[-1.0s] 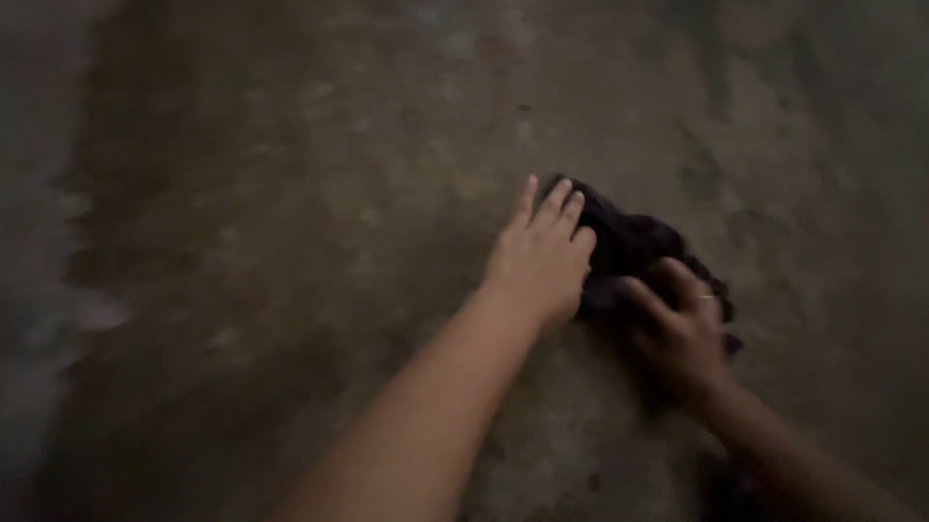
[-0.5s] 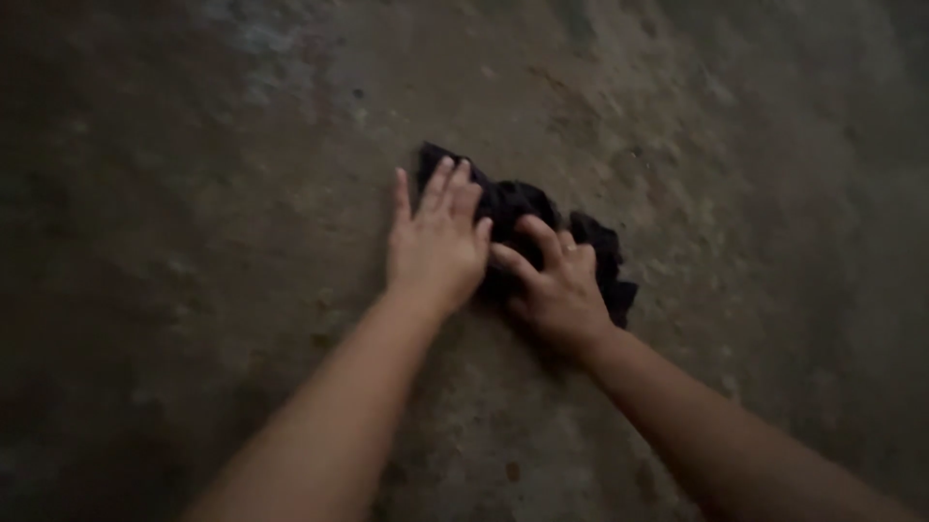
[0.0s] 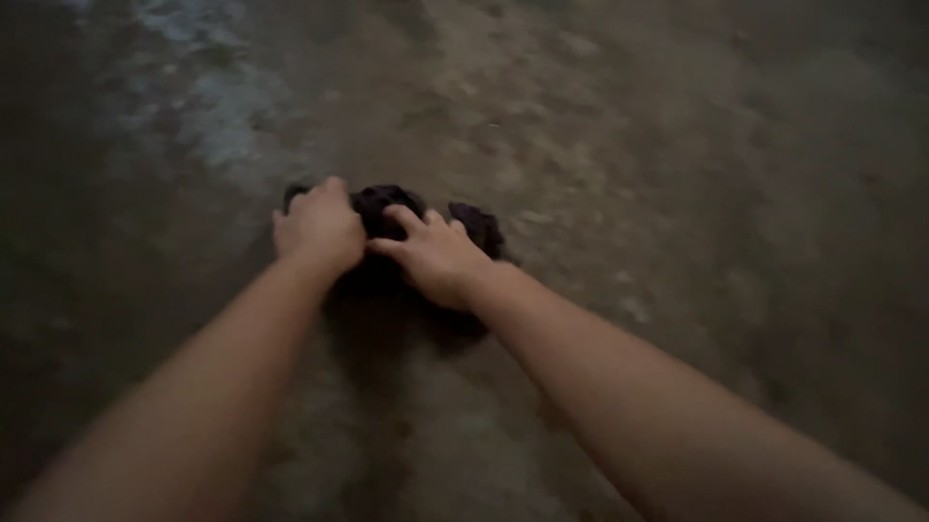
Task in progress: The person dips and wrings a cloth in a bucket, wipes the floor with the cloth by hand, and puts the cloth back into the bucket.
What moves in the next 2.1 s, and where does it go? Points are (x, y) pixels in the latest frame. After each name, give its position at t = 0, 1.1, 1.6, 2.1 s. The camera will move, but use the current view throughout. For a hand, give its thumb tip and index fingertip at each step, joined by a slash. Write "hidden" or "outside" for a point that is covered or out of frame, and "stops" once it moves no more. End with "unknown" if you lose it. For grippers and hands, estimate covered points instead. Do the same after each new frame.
dark cloth: (395, 225) outside hidden outside
left hand: (360, 221)/(341, 203) outside unknown
right hand: (413, 269)/(374, 243) outside unknown

